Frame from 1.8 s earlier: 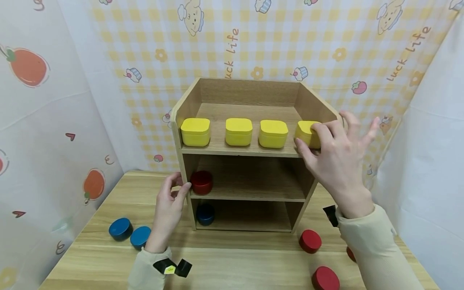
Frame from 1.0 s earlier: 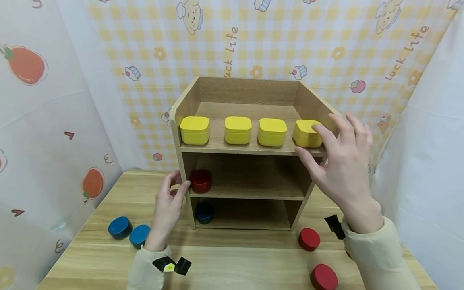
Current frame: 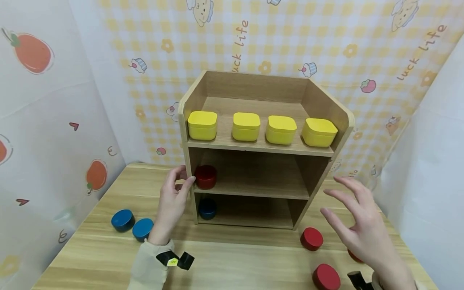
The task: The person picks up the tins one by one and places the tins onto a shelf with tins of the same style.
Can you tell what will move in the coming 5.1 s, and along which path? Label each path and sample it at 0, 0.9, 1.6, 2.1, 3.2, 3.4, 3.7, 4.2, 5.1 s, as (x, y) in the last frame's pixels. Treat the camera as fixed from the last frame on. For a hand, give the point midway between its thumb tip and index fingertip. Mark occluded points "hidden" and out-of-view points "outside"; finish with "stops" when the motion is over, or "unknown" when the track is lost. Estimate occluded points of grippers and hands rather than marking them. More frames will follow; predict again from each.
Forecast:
red round tin: (312, 239) (312, 239) (312, 239) (312, 239) (309, 235) (307, 234) (299, 233) (279, 226) (249, 193)
right hand: (324, 205) (325, 228) (320, 235) (312, 239) (306, 237) (303, 237) (295, 235) (274, 227) (244, 195)

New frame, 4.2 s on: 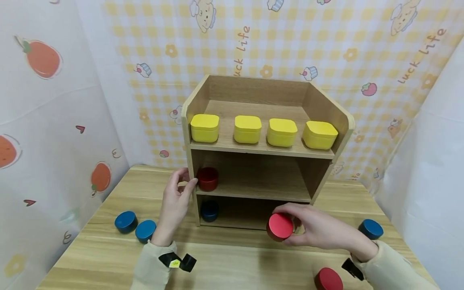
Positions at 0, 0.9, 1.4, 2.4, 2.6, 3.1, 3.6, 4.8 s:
red round tin: (280, 227) (250, 194) (241, 183) (235, 179) stops
right hand: (276, 229) (246, 197) (237, 183) (231, 178) (231, 178) (231, 178) (236, 174) (280, 219)

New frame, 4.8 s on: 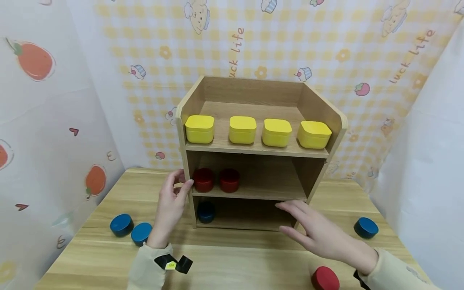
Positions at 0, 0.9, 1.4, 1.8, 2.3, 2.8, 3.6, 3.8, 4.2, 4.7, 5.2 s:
red round tin: (326, 280) (326, 280) (326, 280) (325, 279) (325, 278) (322, 272) (309, 242) (304, 234) (290, 220) (279, 201) (263, 185)
right hand: (276, 218) (302, 261) (316, 276) (318, 281) (321, 280) (318, 276) (302, 247) (297, 238) (283, 222) (272, 201) (257, 183)

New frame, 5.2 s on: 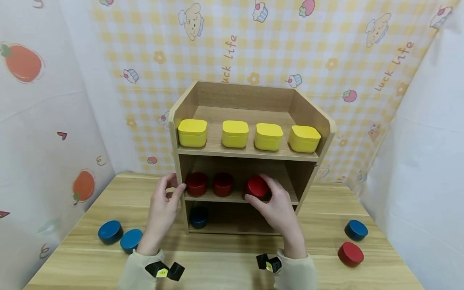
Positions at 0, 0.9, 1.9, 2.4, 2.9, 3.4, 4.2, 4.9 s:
right hand: (250, 186) (242, 184) (242, 182) (243, 182) (249, 187) (278, 196) (315, 203) (342, 232)

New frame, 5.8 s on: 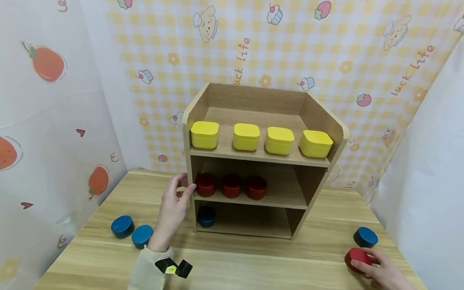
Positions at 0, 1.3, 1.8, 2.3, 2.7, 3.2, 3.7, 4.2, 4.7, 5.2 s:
red round tin: (358, 260) (346, 243) (340, 234) (334, 228) (325, 226) (311, 222) (296, 210) (289, 203) (288, 197) (287, 192)
right hand: (356, 258) (342, 242) (334, 232) (326, 227) (317, 225) (302, 220) (288, 210) (282, 202) (282, 194) (285, 190)

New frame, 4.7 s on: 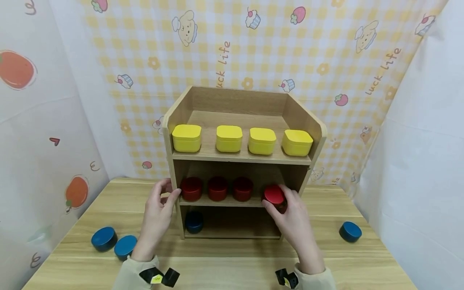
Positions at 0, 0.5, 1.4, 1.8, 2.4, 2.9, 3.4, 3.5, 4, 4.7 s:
right hand: (268, 195) (271, 190) (271, 189) (271, 191) (269, 197) (276, 212) (299, 213) (305, 213) (332, 218) (346, 226)

